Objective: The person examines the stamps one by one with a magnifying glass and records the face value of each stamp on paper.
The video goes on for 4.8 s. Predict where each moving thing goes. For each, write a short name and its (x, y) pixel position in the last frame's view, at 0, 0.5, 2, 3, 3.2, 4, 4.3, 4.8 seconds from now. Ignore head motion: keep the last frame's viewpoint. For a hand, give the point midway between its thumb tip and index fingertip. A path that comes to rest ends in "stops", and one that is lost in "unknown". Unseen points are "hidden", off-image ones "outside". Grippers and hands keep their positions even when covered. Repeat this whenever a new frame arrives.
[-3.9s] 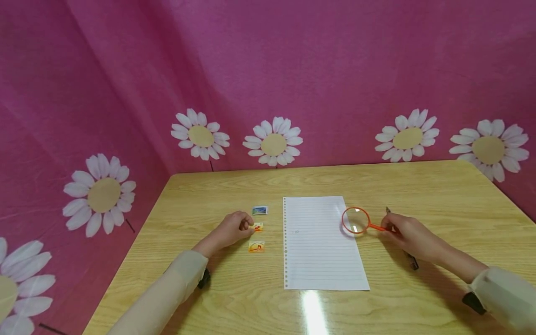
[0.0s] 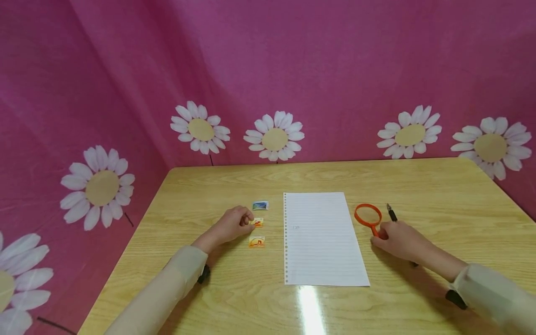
black and clear pen: (402, 235) (402, 235) (402, 235) (405, 232) (410, 230) (411, 226) (406, 226) (413, 231)
left hand: (258, 222) (260, 218) (287, 259) (292, 269) stops
right hand: (376, 238) (377, 231) (390, 215) (390, 212) (392, 211) (391, 205) (393, 206) (401, 211)

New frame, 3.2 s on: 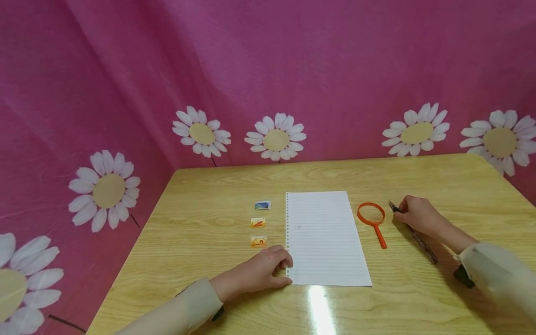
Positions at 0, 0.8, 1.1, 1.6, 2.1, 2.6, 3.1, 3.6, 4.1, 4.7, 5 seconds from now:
black and clear pen: (413, 233) (413, 229) (408, 229) (415, 234) (425, 209) (438, 201) (437, 213) (418, 221) (401, 220) (377, 216) (368, 216)
right hand: (396, 212) (394, 206) (396, 208) (405, 213) (407, 205) (402, 203) (399, 213) (384, 222) (371, 221) (352, 218) (344, 219)

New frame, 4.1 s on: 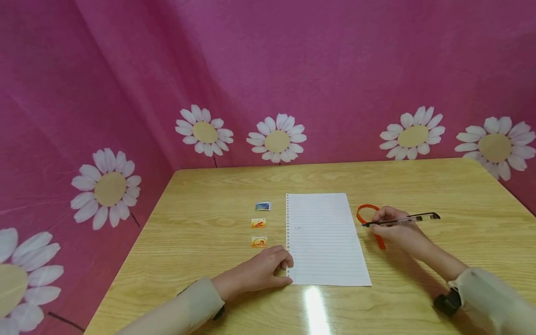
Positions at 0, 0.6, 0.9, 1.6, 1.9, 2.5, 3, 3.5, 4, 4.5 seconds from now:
black and clear pen: (400, 221) (377, 217) (368, 217) (350, 215) stops
right hand: (370, 222) (351, 220) (344, 220) (330, 220) stops

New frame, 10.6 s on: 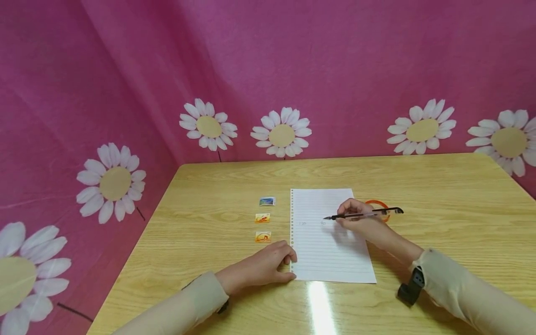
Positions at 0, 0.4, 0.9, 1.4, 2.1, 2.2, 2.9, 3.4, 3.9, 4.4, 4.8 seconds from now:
black and clear pen: (363, 214) (370, 216) (386, 215) (403, 215) (431, 216) (435, 216) (451, 215) (445, 222) (442, 229) (434, 230) (422, 228)
right hand: (337, 215) (343, 216) (356, 215) (371, 213) (395, 213) (398, 213) (412, 203) (418, 205) (427, 203) (414, 204) (403, 205)

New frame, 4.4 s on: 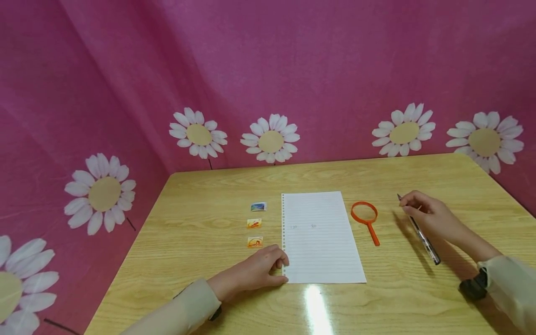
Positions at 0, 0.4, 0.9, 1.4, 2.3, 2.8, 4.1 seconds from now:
black and clear pen: (418, 228) (407, 226) (402, 232) stops
left hand: (289, 269) (289, 269) (289, 269) (289, 267) (260, 214) (256, 208) (260, 206)
right hand: (399, 204) (389, 205) (385, 209) (383, 211) (385, 211) (380, 220) (373, 234)

